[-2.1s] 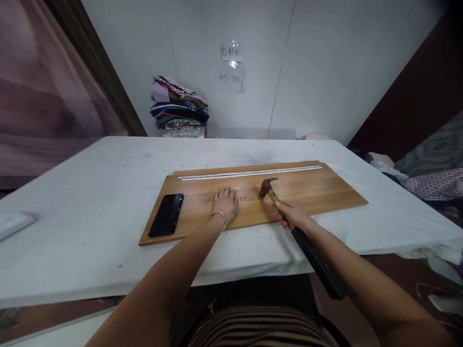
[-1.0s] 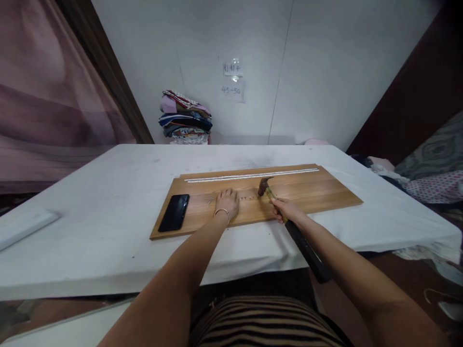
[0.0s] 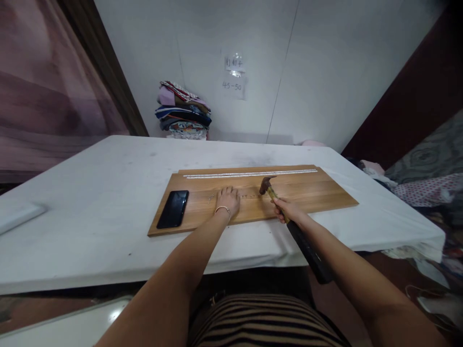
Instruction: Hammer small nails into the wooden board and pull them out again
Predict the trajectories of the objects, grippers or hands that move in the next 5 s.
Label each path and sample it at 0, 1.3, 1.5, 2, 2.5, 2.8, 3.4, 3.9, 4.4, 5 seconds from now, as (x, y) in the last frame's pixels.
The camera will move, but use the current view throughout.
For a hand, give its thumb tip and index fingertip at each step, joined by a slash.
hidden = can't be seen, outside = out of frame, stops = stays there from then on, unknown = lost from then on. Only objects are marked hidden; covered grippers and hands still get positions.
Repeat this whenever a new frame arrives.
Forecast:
claw hammer with black grip: (290, 226) (273, 216) (246, 213) (228, 211) stops
left hand: (238, 194)/(238, 195) (265, 180)/(267, 185) (264, 176)/(264, 182) (256, 187)/(253, 192) (257, 188)/(254, 191) stops
right hand: (269, 196)/(273, 202) (262, 187)/(263, 195) (256, 194)/(251, 191) (297, 188)/(300, 188) stops

